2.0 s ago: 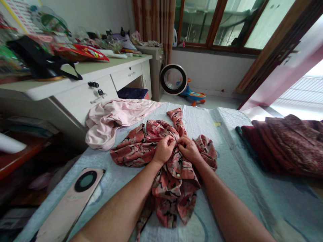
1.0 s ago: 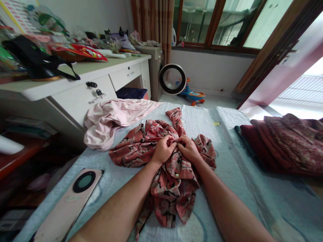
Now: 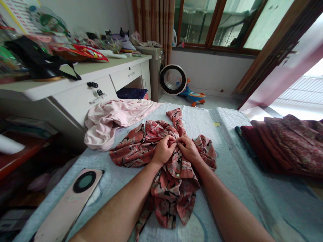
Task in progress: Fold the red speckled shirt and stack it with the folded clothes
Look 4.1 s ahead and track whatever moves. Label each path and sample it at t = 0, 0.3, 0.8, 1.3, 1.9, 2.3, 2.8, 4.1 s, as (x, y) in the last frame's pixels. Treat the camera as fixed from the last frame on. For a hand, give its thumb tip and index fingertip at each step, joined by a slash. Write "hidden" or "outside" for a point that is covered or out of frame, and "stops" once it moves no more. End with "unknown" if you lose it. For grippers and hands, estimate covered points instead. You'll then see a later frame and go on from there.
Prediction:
left hand: (176, 143)/(175, 142) (174, 145)/(177, 141) (174, 145)/(178, 141) (176, 144)/(182, 143) (175, 145)/(179, 144) (174, 145)/(177, 143) (172, 145)/(176, 143) (180, 153)/(184, 154)

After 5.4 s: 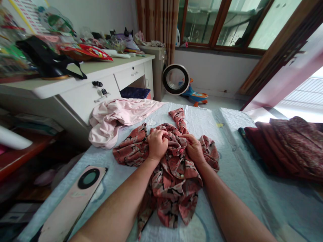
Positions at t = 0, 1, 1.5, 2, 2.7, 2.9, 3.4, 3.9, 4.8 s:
right hand: (184, 139)/(180, 138) (189, 138)/(185, 135) (191, 136)/(186, 135) (187, 139)/(185, 135) (188, 139)/(184, 135) (189, 139)/(184, 135) (186, 138)/(184, 136) unknown

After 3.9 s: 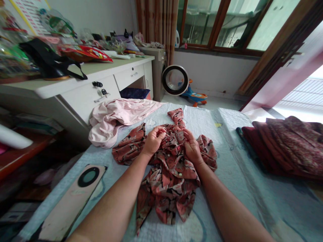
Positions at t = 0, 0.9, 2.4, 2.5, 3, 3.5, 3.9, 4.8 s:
left hand: (166, 133)/(165, 133) (161, 131)/(160, 132) (166, 140)/(167, 133) stops

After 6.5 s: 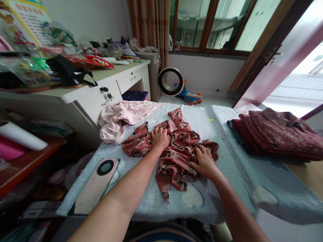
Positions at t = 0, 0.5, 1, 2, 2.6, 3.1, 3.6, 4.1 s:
right hand: (189, 161)/(193, 149) (197, 157)/(194, 149) (200, 154)/(200, 149) (199, 156)/(197, 151) (188, 165)/(189, 152) (196, 161)/(191, 150) (186, 163)/(187, 156) (189, 164)/(185, 155)

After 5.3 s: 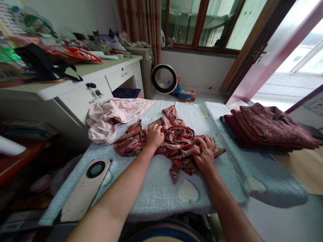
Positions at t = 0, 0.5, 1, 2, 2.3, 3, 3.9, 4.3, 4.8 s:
red patterned shirt: (170, 141) (169, 141) (162, 139) (165, 142) (166, 142) (170, 139) (166, 139) (164, 140) (160, 143)
left hand: (162, 133)/(163, 129) (179, 154)/(181, 147) (175, 150)/(170, 137) (161, 150)/(157, 131) (161, 146)/(164, 137) (160, 128)/(164, 125) (141, 119)/(141, 119) (156, 135)/(149, 121) (151, 143)/(154, 135)
right hand: (195, 149)/(196, 139) (194, 149)/(194, 141) (178, 170)/(170, 149) (179, 134)/(176, 133) (181, 131)/(179, 132) (180, 132)/(176, 127) (180, 130)/(182, 122) (173, 137)/(171, 128) (173, 136)/(167, 134)

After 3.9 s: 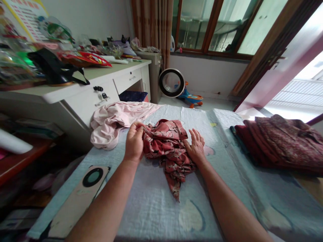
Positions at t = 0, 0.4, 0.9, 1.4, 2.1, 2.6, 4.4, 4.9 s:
red patterned shirt: (169, 149) (166, 151) (163, 154) (156, 156) (161, 156) (161, 171) stops
left hand: (144, 127)/(144, 127) (159, 145)/(152, 129) (152, 152)/(156, 144) unknown
right hand: (185, 140)/(188, 131) (177, 148)/(175, 137) (176, 147)/(170, 144) (164, 158)/(158, 145) (172, 150)/(175, 136) (189, 143)/(190, 137) (197, 143)/(200, 144) (207, 136)/(209, 132)

